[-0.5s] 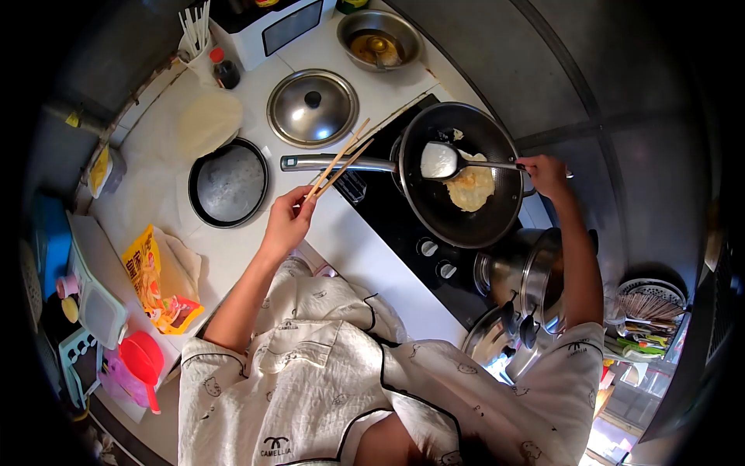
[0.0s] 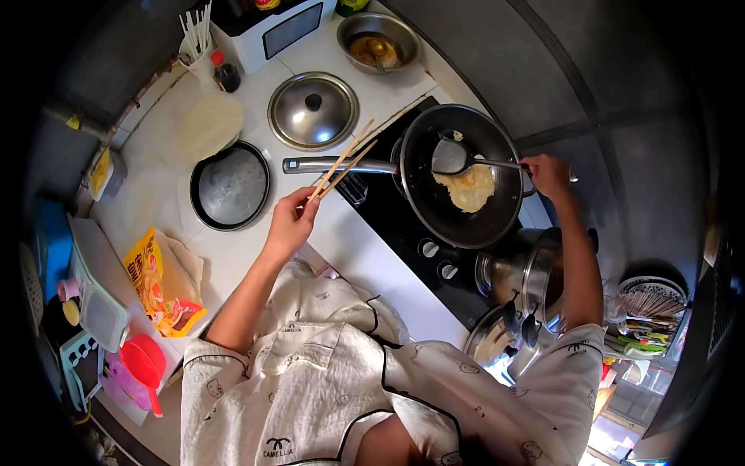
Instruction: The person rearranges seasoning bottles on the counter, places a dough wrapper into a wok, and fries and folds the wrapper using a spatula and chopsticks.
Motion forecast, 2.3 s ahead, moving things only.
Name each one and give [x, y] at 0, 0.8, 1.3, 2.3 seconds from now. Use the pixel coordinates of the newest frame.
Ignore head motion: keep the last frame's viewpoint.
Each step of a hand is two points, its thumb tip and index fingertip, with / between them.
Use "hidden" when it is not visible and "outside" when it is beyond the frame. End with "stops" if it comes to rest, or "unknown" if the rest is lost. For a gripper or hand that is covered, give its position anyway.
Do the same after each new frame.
metal spatula: [473, 161] [472, 164] [468, 174] [498, 195]
pair of wooden chopsticks: [341, 165] [350, 166] [368, 160] [385, 165]
left hand: [318, 200]/[322, 192] [325, 202]/[330, 193] [339, 194]/[343, 186] [353, 199]/[355, 195]
right hand: [531, 167]/[521, 162] [513, 184]/[512, 185] [498, 206]/[500, 207] [530, 240]/[538, 238]

